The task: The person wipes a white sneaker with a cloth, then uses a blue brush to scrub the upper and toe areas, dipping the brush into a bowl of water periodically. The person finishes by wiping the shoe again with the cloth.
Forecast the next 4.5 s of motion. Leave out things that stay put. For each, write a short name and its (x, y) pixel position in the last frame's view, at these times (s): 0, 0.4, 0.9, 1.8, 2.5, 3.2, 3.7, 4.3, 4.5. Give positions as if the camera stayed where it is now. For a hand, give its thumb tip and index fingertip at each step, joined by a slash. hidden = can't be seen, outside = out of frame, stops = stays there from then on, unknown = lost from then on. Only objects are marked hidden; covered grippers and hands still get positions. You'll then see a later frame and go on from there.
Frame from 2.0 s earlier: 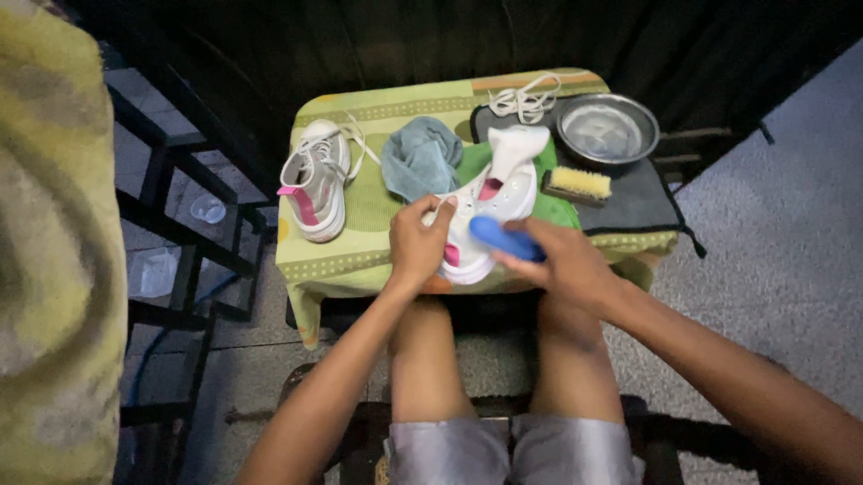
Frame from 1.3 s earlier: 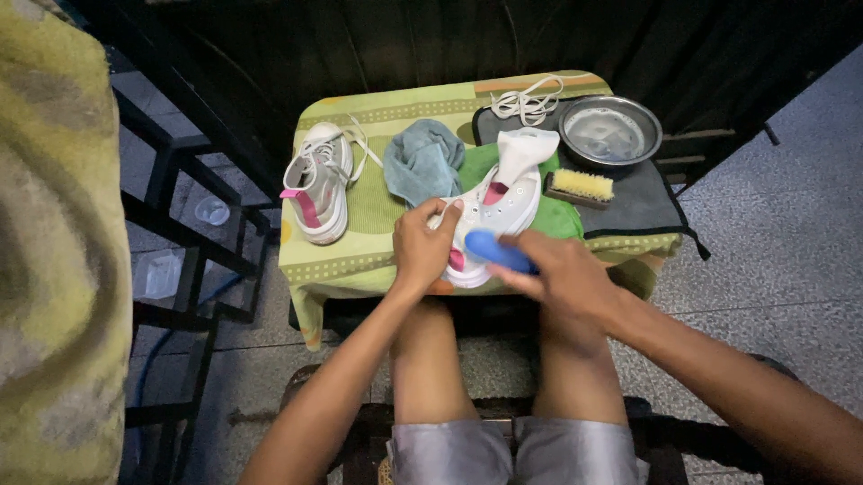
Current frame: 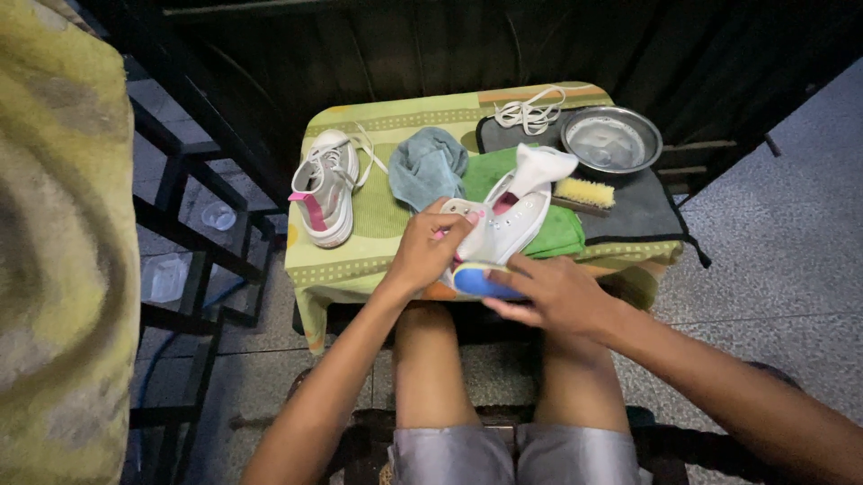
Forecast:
blue scrub brush: (487, 280) (504, 249) (489, 256) (498, 239) (506, 224) (495, 231) (488, 245) (526, 205) (524, 206)
left hand: (473, 218)/(473, 242) (471, 221)/(476, 251) (479, 218)/(489, 250) (480, 205)/(502, 222) (455, 198)/(475, 218) (444, 188)/(497, 210) (440, 185)/(505, 204) (481, 223)/(492, 215) (480, 222)/(494, 215)
right hand: (491, 301)/(488, 276) (502, 267)/(503, 237) (483, 273)/(477, 238) (491, 257)/(491, 222) (498, 241)/(498, 206) (483, 249)/(485, 205) (475, 262)/(475, 218) (516, 216)/(525, 184) (515, 215)/(522, 181)

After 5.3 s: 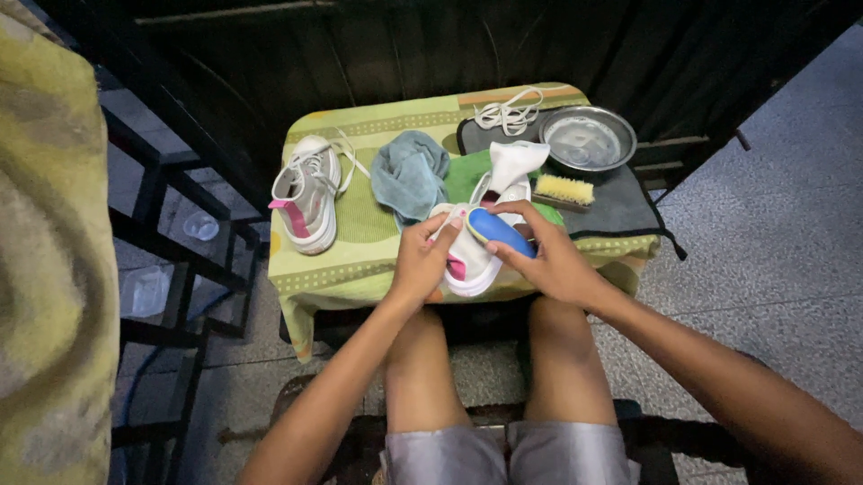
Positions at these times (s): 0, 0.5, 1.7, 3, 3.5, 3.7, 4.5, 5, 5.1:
white unlaced high-top sneaker with pink heel tab: (481, 229) (484, 230) (487, 231) (396, 167) (391, 169) (389, 180) (430, 228) (435, 250) (435, 252)
blue scrub brush: (500, 232) (514, 220) (531, 198) (494, 167) hidden hidden hidden hidden hidden
light blue cloth: (409, 174) (409, 174) (409, 174) (409, 174) (444, 226) (483, 178) (461, 235) (469, 226) (468, 230)
left hand: (457, 220)/(467, 214) (463, 224)/(472, 218) (467, 221)/(477, 215) (341, 172)/(350, 151) (326, 173)/(337, 154) (338, 179)/(349, 169) (398, 226)/(407, 220) (409, 222)/(417, 221) (413, 223)/(421, 220)
right hand: (488, 245)/(487, 204) (508, 226)/(510, 204) (524, 209)/(528, 181) (514, 192)/(497, 175) (465, 175)/(462, 165) (537, 144)/(534, 136) (441, 279)/(419, 267) (442, 220)/(440, 187) (458, 225)/(441, 205)

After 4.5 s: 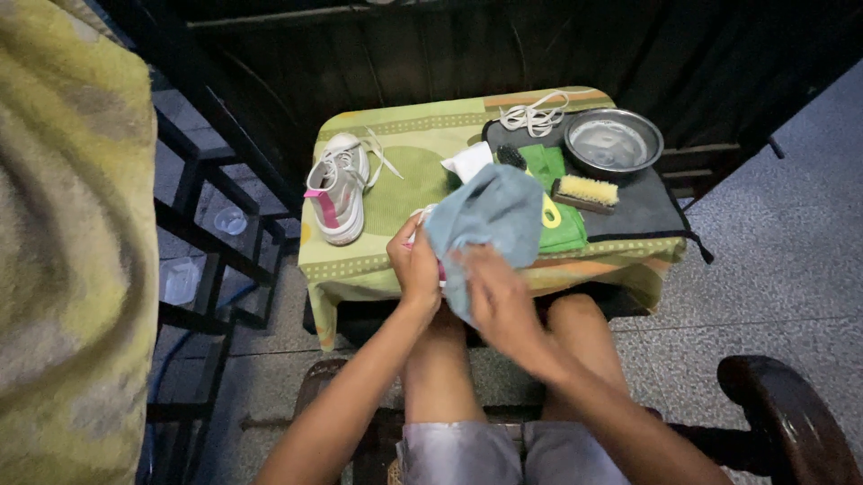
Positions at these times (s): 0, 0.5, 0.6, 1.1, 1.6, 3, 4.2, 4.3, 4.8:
white unlaced high-top sneaker with pink heel tab: (456, 222) (460, 243) (460, 245) (460, 221) (462, 234) (465, 225) (462, 248) (463, 248) (470, 238)
light blue cloth: (488, 226) (495, 219) (494, 223) (485, 244) (478, 229) (466, 208) (504, 208) (481, 203) (505, 254)
left hand: (425, 218)/(434, 213) (436, 215)/(444, 215) (441, 215)/(448, 213) (439, 221)/(447, 219) (441, 219)/(450, 213) (435, 209)/(450, 218) (453, 223)/(461, 239) (441, 230)/(445, 243) (455, 225)/(455, 248)
right hand: (467, 269)/(445, 257) (469, 213)/(468, 181) (483, 219)/(468, 199) (480, 287)/(464, 271) (443, 288)/(449, 209) (448, 258)/(425, 226) (481, 249)/(488, 211) (459, 256)/(442, 225) (534, 284)/(510, 276)

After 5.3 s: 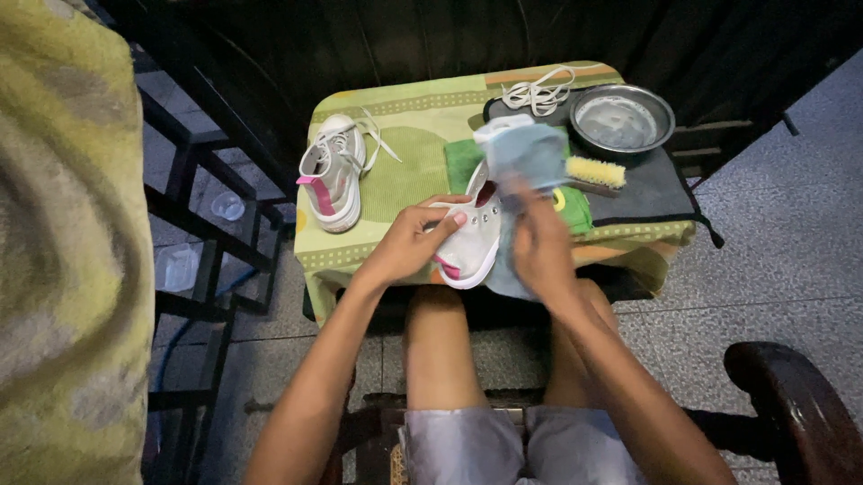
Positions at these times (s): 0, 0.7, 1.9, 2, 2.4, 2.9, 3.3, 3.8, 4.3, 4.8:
light blue cloth: (523, 195) (565, 213) (505, 213) (501, 216) (506, 216) (507, 220) (510, 220) (501, 216) (503, 216) (559, 214)
left hand: (464, 218)/(475, 227) (456, 209)/(469, 217) (444, 209)/(463, 214) (443, 207)/(462, 212) (459, 219)/(467, 218) (454, 215)/(465, 217) (453, 215)/(465, 217) (449, 212)/(464, 211) (450, 211)/(466, 215) (472, 216)/(470, 218)
right hand: (521, 215)/(509, 181) (560, 207)/(585, 182) (497, 254)/(472, 226) (488, 262)/(466, 240) (488, 239)/(485, 223) (494, 237)/(487, 222) (502, 240)/(493, 225) (489, 249)/(475, 236) (492, 247)/(478, 232) (615, 186)/(618, 165)

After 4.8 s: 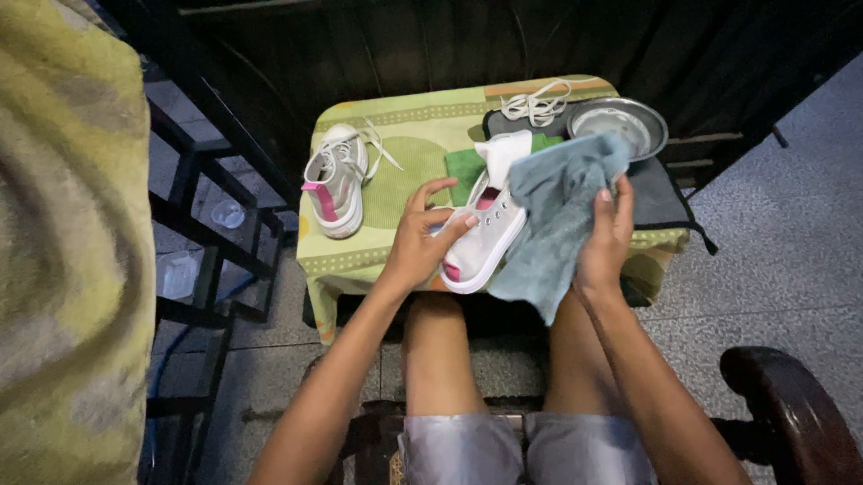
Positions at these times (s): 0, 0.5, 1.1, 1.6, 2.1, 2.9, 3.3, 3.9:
white unlaced high-top sneaker with pink heel tab: (485, 229) (475, 233) (468, 231) (470, 235) (462, 234) (469, 229) (472, 231) (431, 255)
light blue cloth: (556, 218) (519, 217) (502, 226) (501, 238) (495, 232) (496, 229) (509, 209) (459, 156)
left hand: (472, 219)/(469, 221) (475, 223)/(470, 217) (462, 209)/(456, 216) (473, 211)/(455, 231) (452, 206)/(454, 209) (446, 222)/(450, 199) (469, 221)/(457, 215) (430, 206)/(419, 210)
right hand: (610, 190)/(613, 171) (497, 194)/(490, 180) (502, 161)/(501, 162) (496, 160)/(492, 184) (467, 184)/(477, 187) (462, 194)/(465, 197) (551, 133)/(533, 157) (434, 87)/(420, 80)

